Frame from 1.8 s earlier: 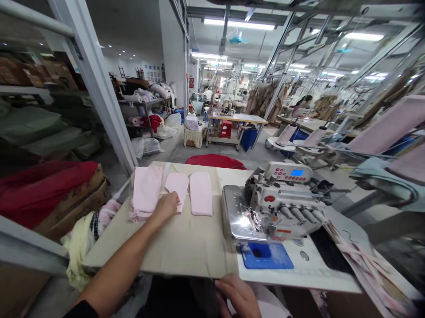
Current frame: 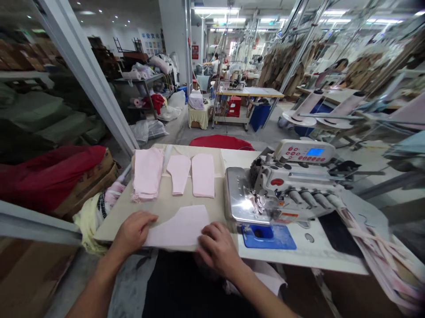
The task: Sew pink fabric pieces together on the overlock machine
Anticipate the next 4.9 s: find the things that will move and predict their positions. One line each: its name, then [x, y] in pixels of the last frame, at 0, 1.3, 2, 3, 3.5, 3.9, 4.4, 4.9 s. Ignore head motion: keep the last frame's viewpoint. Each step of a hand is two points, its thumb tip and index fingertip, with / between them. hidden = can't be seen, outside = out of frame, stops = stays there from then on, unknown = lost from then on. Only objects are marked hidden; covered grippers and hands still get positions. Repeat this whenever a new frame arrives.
tapered pink fabric piece: [179, 228] [190, 211] hidden hidden hidden hidden hidden hidden
rounded pink fabric piece: [203, 175] [179, 241] [182, 226] [205, 227] [240, 227] [249, 229] [246, 221] [247, 231]
left hand: [148, 223]/[158, 220] [153, 222]/[153, 221] [168, 216]/[171, 209] [225, 204]/[222, 200] [250, 200]/[248, 204] [258, 214]/[261, 214] [247, 208]/[258, 214] [260, 221]/[266, 226]
right hand: [198, 249]/[200, 244] [200, 234]/[197, 227] [207, 218]/[207, 213] [231, 233]/[229, 234] [253, 229]/[247, 232] [246, 235]/[243, 227] [245, 229]/[242, 230] [269, 231]/[264, 232]

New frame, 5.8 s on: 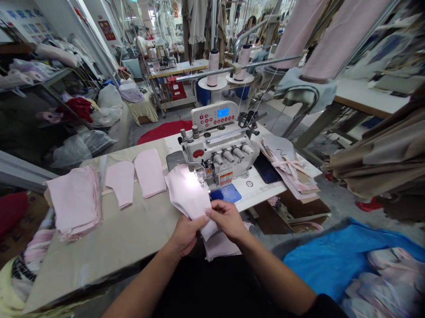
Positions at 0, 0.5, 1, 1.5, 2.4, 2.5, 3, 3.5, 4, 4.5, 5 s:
rounded pink fabric piece: [190, 198] [186, 186] [182, 171] [177, 161] [217, 221] [219, 224] [231, 247] [228, 239] [227, 240] [227, 239] [233, 231]
left hand: [209, 217]/[206, 203] [224, 247]/[221, 243] [195, 189]/[196, 183] [182, 170]/[183, 167] [218, 246]/[221, 235] [216, 246]/[218, 235] [216, 262]/[216, 248] [208, 243]/[209, 233] [210, 251]/[209, 239] [172, 255]/[180, 242] [120, 197]/[123, 197]
right hand: [206, 211]/[208, 213] [207, 200]/[207, 203] [207, 192]/[212, 204] [203, 200]/[208, 209] [218, 209]/[213, 205] [223, 213]/[219, 208] [251, 239]/[240, 228] [246, 232]/[247, 228] [245, 230]/[245, 227] [215, 250]/[216, 231] [197, 252]/[189, 252]

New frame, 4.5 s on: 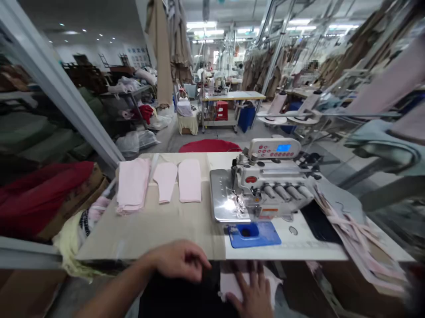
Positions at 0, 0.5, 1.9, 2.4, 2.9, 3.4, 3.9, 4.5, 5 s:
tapered pink fabric piece: [165, 179] [164, 179] [169, 243] [176, 235] [176, 235] [176, 235] hidden hidden hidden
rounded pink fabric piece: [190, 180] [190, 180] [190, 180] [190, 180] [191, 179] [168, 253] [165, 242] [162, 244] [178, 242]
left hand: [199, 271]/[207, 261] [164, 192]/[165, 193] [182, 224]/[181, 216] [186, 196]/[188, 195] [190, 186]/[192, 187] [140, 235]/[141, 235] [135, 234]/[138, 232] [182, 226]/[181, 218] [194, 218]/[191, 214]
right hand: [231, 291]/[236, 268] [220, 282]/[212, 277] [185, 258]/[190, 254] [185, 263]/[191, 254] [197, 248]/[194, 241] [187, 247]/[186, 239] [195, 229]/[193, 222] [196, 230]/[197, 222] [197, 240]/[200, 234]

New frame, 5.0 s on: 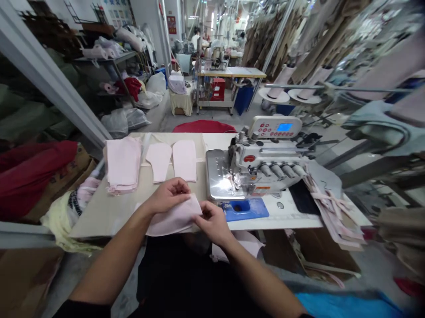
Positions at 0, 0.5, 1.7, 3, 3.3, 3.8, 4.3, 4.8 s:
rounded pink fabric piece: [175, 218] [222, 202] [223, 205] [221, 193] [221, 179] [218, 168] [213, 165] [232, 214]
left hand: [191, 196]/[188, 192] [226, 177]/[226, 179] [235, 194]/[237, 199] [249, 246]/[242, 240] [243, 211]/[245, 209] [231, 182]/[229, 178] [220, 169]/[220, 164] [240, 259]/[256, 252]
right hand: [194, 215]/[196, 210] [231, 206]/[228, 208] [236, 204]/[234, 206] [243, 208]/[240, 212] [241, 204]/[238, 208] [241, 200]/[242, 211] [237, 204]/[238, 213] [246, 200]/[234, 209]

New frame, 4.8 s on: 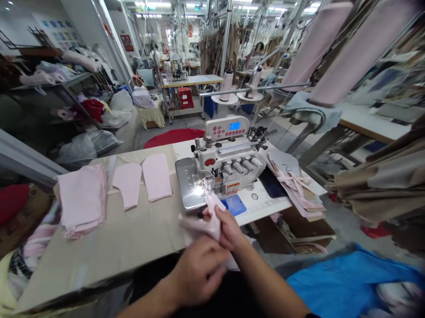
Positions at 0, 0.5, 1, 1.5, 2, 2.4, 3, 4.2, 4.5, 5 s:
rounded pink fabric piece: [209, 221] [226, 252] [231, 251] [231, 252] [235, 257] [229, 255] [224, 255] [229, 247] stops
tapered pink fabric piece: [127, 183] [127, 183] [127, 183] [127, 183] [127, 183] [127, 183] [127, 183] [125, 184] [123, 283] [136, 239]
left hand: [219, 268]/[232, 255] [218, 266]/[222, 254] [218, 267]/[216, 249] [215, 266]/[213, 247] [225, 241]/[225, 247] [218, 246]/[216, 245] unknown
right hand: [216, 204]/[208, 215] [241, 236]/[239, 233] [250, 243]/[249, 242] [250, 235]/[250, 237] [230, 252]/[233, 232] unknown

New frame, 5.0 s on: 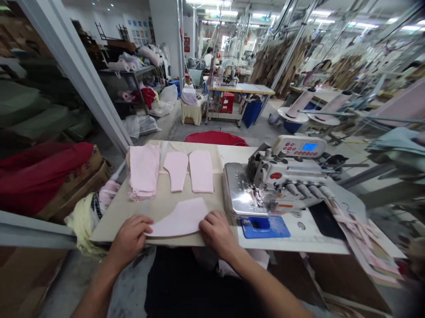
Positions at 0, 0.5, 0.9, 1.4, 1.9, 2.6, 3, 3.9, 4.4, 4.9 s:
tapered pink fabric piece: [179, 220] [187, 225] [187, 225] [187, 225] hidden hidden hidden hidden hidden hidden
rounded pink fabric piece: [201, 170] [201, 170] [202, 169] [175, 276] [175, 227] [172, 227] [180, 226] [245, 220] [247, 219] [244, 219]
left hand: [144, 229]/[150, 231] [197, 192]/[197, 194] [207, 181]/[206, 182] [165, 276]/[163, 269] [149, 220]/[149, 217] [200, 207]/[194, 202] [203, 205]/[195, 206] [255, 198]/[253, 199] [258, 205]/[259, 204] [259, 211]/[261, 217]
right hand: [202, 225]/[202, 229] [206, 241]/[210, 240] [209, 243]/[210, 239] [208, 253]/[198, 246] [206, 220]/[205, 214] [208, 217]/[208, 212] [206, 225]/[207, 215] [254, 225]/[247, 220] [245, 223]/[241, 220] [260, 222]/[255, 222]

